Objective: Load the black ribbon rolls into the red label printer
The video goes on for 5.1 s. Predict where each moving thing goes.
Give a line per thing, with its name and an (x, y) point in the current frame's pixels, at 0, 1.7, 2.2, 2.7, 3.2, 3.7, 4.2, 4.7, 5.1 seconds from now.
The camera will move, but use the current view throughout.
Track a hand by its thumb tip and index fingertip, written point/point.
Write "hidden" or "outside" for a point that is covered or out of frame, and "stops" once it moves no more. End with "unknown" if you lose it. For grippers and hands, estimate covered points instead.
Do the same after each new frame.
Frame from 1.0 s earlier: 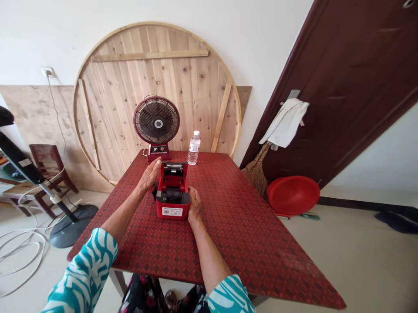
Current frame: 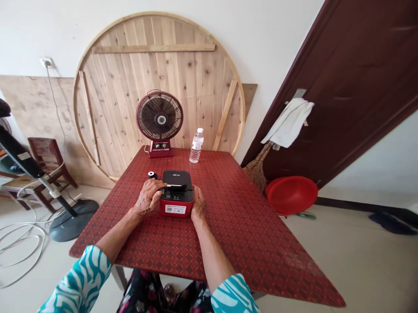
black ribbon roll with white core: (176, 189) (176, 189) (176, 189) (176, 189) (177, 184) (179, 177) (144, 188) (145, 184) (145, 184)

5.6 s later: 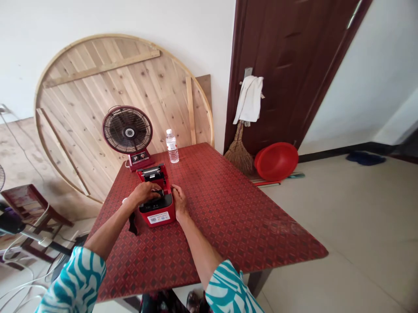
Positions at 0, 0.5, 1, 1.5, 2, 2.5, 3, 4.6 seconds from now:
left hand: (157, 195)/(162, 192) (154, 189)/(157, 194) (156, 201)/(160, 201) (137, 202)/(145, 195) (142, 204)/(150, 199) (136, 200)/(137, 190) (143, 203)/(141, 198) (147, 207)/(142, 211)
right hand: (174, 189)/(170, 185) (173, 189)/(170, 185) (168, 165)/(164, 165) (175, 185)/(167, 189) (178, 190)/(170, 193) (180, 190)/(176, 186) stops

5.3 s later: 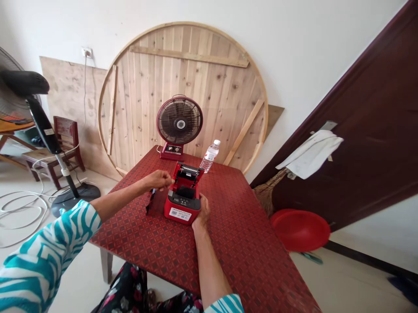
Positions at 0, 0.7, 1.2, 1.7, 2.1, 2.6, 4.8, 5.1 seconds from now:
black ribbon roll with white core: (185, 191) (186, 190) (189, 187) (164, 170) (165, 178) stops
left hand: (175, 184)/(170, 187) (176, 191)/(186, 193) (184, 191)/(190, 188) (162, 173)/(164, 168) (164, 180)/(165, 176) (153, 190)/(155, 183) (172, 188)/(176, 182) (168, 188)/(175, 188)
right hand: (202, 197)/(198, 194) (201, 196)/(198, 194) (201, 196)/(198, 194) (201, 197)/(198, 194) (201, 196)/(198, 194) (200, 197)/(198, 194) (209, 191)/(199, 189) (208, 198)/(198, 193)

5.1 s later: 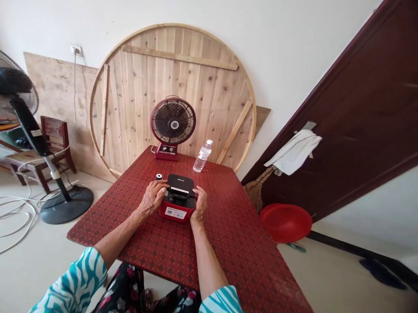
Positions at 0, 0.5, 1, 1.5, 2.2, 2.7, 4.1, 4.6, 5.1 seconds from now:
black ribbon roll with white core: hidden hidden hidden hidden (178, 192) (181, 189) (153, 180) stops
black ribbon roll with white core: (159, 177) (159, 177) (159, 177) (159, 177) (159, 177) (159, 177) (159, 177) (159, 179) (160, 168)
left hand: (163, 188)/(170, 188) (161, 186)/(166, 183) (167, 191)/(166, 183) (166, 193)/(166, 186) (165, 194)/(165, 184) (180, 189)/(183, 190) (153, 181)/(152, 177) (157, 181)/(159, 177) (163, 169)/(163, 163)

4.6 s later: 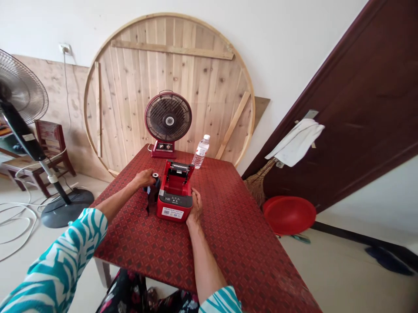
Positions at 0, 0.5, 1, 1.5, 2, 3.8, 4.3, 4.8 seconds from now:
black ribbon roll with white core: (155, 178) (155, 167) (177, 186) (177, 191) stops
left hand: (154, 180)/(156, 176) (158, 168)/(159, 162) (176, 191)/(180, 187) (180, 186)/(181, 189) (173, 200)/(177, 197) (164, 191)/(163, 182) stops

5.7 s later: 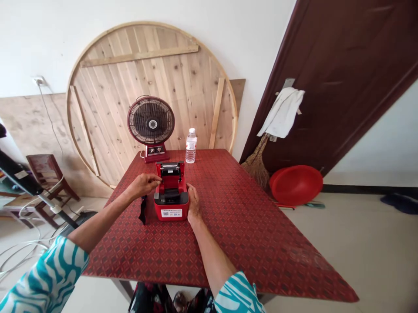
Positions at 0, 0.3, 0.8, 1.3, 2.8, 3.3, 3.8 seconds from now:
black ribbon roll with white core: (171, 192) (172, 188) (174, 184) (143, 170) hidden hidden hidden
left hand: (160, 185)/(163, 184) (165, 189)/(175, 189) (171, 189)/(176, 185) (144, 170)/(142, 165) unknown

